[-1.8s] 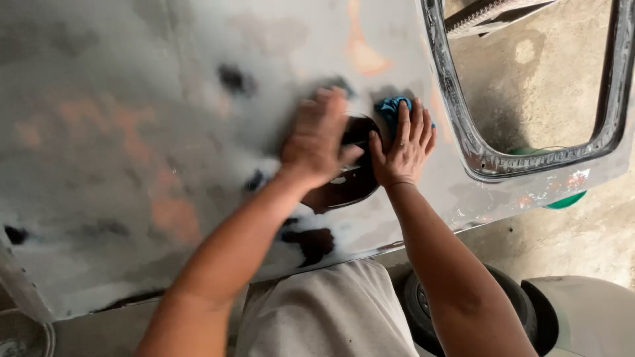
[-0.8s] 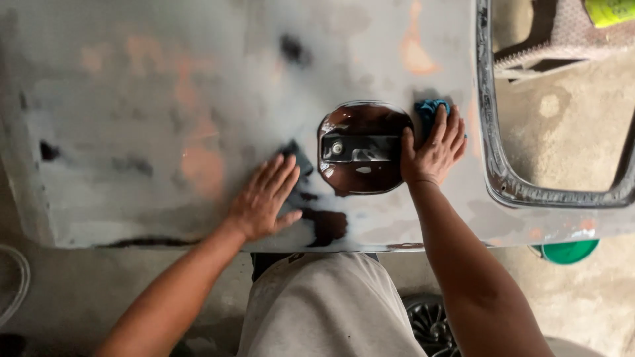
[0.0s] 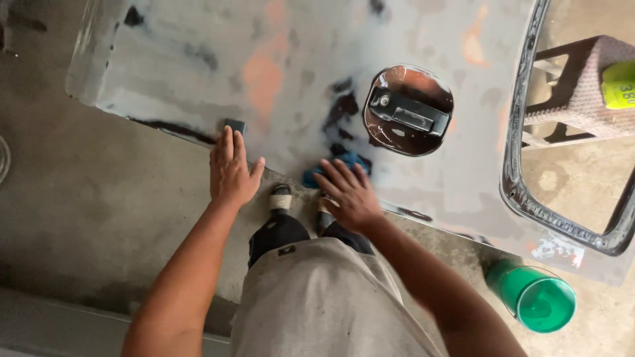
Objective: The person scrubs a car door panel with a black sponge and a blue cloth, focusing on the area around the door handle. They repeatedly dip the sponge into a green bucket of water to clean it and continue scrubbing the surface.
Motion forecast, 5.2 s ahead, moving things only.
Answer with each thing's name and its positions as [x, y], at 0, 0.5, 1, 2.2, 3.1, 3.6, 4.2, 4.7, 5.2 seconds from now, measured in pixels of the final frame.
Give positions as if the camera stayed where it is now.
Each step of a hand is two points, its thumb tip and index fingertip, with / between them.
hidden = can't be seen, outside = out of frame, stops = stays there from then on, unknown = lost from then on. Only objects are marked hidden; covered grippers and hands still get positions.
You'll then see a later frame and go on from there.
black sanding sponge: [234, 129] [234, 109] [238, 109] [374, 166] [435, 176] [436, 182] [478, 205] [511, 199] [504, 190]
blue cloth: [335, 170] [456, 194] [312, 159] [426, 186] [450, 184] [411, 157] [432, 181] [528, 125] [472, 181]
left hand: [261, 159]/[234, 130] [251, 148]/[233, 112] [240, 149]/[237, 111] [362, 205]/[374, 168] [425, 209]/[435, 164] [377, 185]/[389, 143] [409, 216]/[429, 179] [506, 152]/[528, 125] [447, 200]/[460, 186]
right hand: [322, 203]/[316, 172] [416, 187]/[457, 182] [295, 184]/[304, 157] [391, 203]/[412, 179] [462, 185]/[458, 173] [391, 203]/[413, 181] [453, 223]/[472, 209] [497, 226]/[503, 208] [498, 217]/[501, 198]

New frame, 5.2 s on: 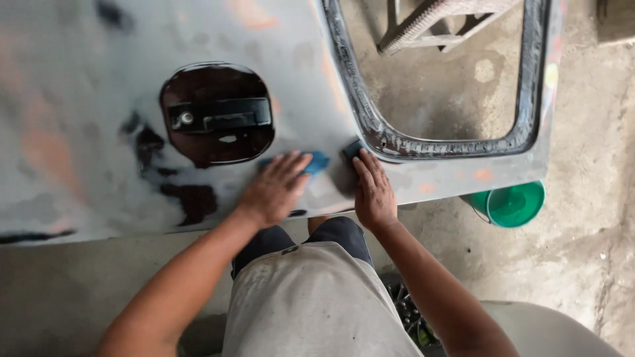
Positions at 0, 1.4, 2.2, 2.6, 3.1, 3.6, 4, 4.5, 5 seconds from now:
black sanding sponge: [354, 151] [333, 142] [275, 174] [254, 181] [330, 162] [401, 171] [239, 192] [237, 190] [407, 174]
blue cloth: [308, 163] [145, 143] [146, 139] [144, 138] [147, 140] [146, 138] [144, 139] [144, 139] [149, 135]
left hand: [297, 190]/[304, 170] [190, 165]/[145, 133] [187, 164]/[140, 131] [187, 162]/[142, 132] [188, 162]/[144, 131] [187, 163]/[142, 132] [185, 162]/[139, 131] [185, 162]/[139, 132] [190, 159]/[146, 128]
right hand: [361, 181]/[355, 160] [294, 167]/[338, 148] [267, 222]/[281, 179] [245, 228]/[256, 185] [301, 195]/[331, 169] [353, 187]/[393, 171] [235, 236]/[244, 197] [231, 233]/[241, 193] [376, 190]/[408, 177]

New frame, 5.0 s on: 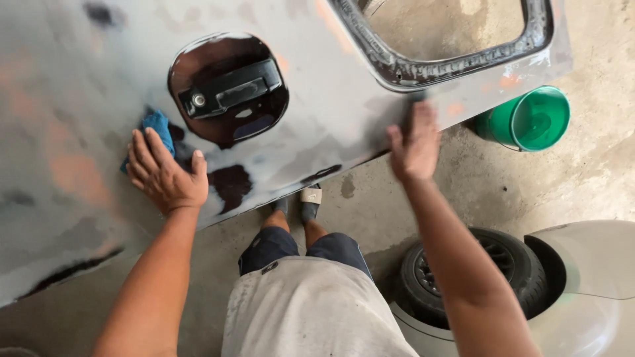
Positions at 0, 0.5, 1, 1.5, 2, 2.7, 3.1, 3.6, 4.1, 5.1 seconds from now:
black sanding sponge: [419, 98] [287, 184] [360, 110] [293, 138] [233, 164] [137, 227] [309, 123] [313, 39] [325, 33] outside
blue cloth: [154, 132] [153, 136] [151, 134] [149, 132] [147, 144] [114, 220] [112, 195] outside outside [66, 200]
left hand: [200, 151]/[148, 128] [199, 151]/[146, 131] [198, 151]/[144, 130] [196, 151]/[141, 129] [201, 159]/[145, 138] [144, 248]/[110, 215] [159, 225]/[125, 188] [218, 39]/outside outside [111, 216]/[71, 198]
right hand: [392, 126]/[420, 102] [315, 203]/[293, 183] [379, 123]/[373, 107] [304, 175]/[308, 138] [238, 216]/[238, 173] [154, 278]/[148, 237] [282, 155]/[307, 125] [289, 86]/[309, 45] [293, 81]/[320, 41] [195, 45]/outside

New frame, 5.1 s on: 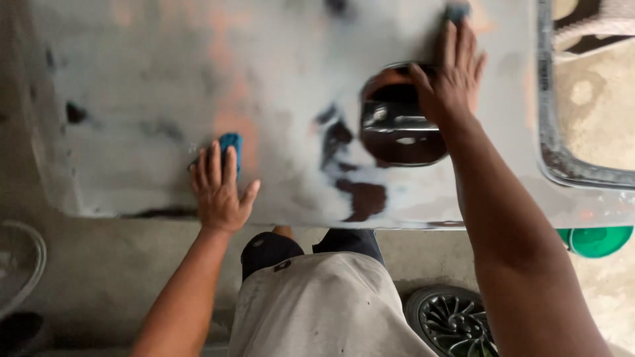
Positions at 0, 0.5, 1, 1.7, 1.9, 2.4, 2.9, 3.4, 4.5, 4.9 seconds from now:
black sanding sponge: [457, 15] [319, 137] [312, 177] [426, 194] [357, 177] [473, 222] [339, 186] [303, 199] [432, 188] [556, 201]
blue cloth: [227, 150] [186, 155] [185, 159] [184, 158] [183, 156] [181, 156] [222, 162] [261, 166] [404, 167] [354, 161]
left hand: [257, 182]/[229, 148] [220, 186]/[189, 153] [224, 193]/[190, 155] [224, 194]/[187, 154] [225, 190]/[188, 151] [230, 189]/[187, 151] [254, 198]/[226, 158] [295, 202]/[265, 162] [416, 204]/[406, 160] [375, 192]/[355, 154]
right hand: [411, 69]/[455, 20] [314, 188]/[322, 143] [303, 227]/[317, 184] [382, 216]/[423, 196] [326, 211]/[359, 184] [427, 225]/[473, 221] [316, 225]/[338, 191] [299, 240]/[317, 202] [407, 230]/[433, 194] [497, 209]/[540, 201]

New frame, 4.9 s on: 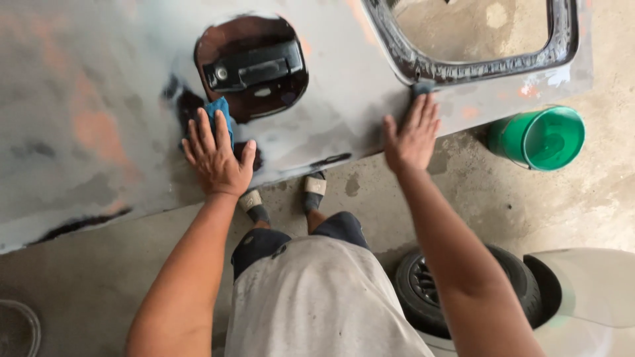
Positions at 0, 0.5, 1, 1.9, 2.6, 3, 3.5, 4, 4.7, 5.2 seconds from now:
black sanding sponge: [424, 90] [444, 97] [365, 113] [307, 72] [279, 105] [361, 90] [377, 104] outside outside [287, 30]
blue cloth: [216, 116] [216, 114] [217, 109] [218, 113] [216, 113] [217, 113] [229, 112] [273, 91] [256, 97] [255, 97]
left hand: [253, 141]/[216, 110] [252, 141]/[215, 108] [253, 136]/[217, 105] [253, 140]/[218, 109] [252, 140]/[217, 108] [253, 141]/[217, 108] [259, 144]/[232, 109] [307, 117]/[285, 84] [294, 114]/[261, 89] [291, 115]/[258, 88]
right hand: [379, 119]/[414, 97] [408, 120]/[442, 100] [358, 152]/[373, 116] [296, 117]/[314, 74] [289, 154]/[294, 107] [339, 139]/[369, 96] [358, 146]/[381, 114] [286, 52]/[295, 6] [262, 49]/[252, 2] [295, 81]/[287, 37]

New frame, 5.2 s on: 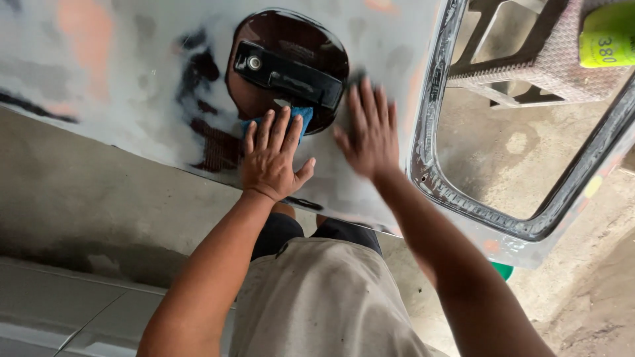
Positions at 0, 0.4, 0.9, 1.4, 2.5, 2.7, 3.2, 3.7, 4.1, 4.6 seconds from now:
black sanding sponge: [359, 80] [351, 139] [385, 27] [382, 100] [348, 131] [461, 214] [335, 178] [487, 203] [557, 224] [575, 231]
blue cloth: [290, 120] [284, 119] [284, 117] [284, 117] [292, 117] [305, 118] [327, 163] [415, 173] [523, 219] [472, 189]
left hand: [311, 157]/[297, 115] [306, 158]/[291, 114] [305, 156]/[291, 113] [305, 156]/[291, 113] [313, 156]/[298, 113] [324, 158]/[308, 112] [326, 199]/[325, 159] [411, 212]/[418, 172] [507, 255]/[521, 218] [463, 226]/[470, 188]
right hand: [335, 129]/[355, 85] [338, 190]/[351, 147] [348, 78]/[381, 34] [357, 147]/[383, 105] [333, 181]/[349, 139] [427, 237]/[460, 218] [316, 216]/[340, 179] [458, 222]/[484, 206] [527, 235]/[554, 223] [534, 234]/[569, 232]

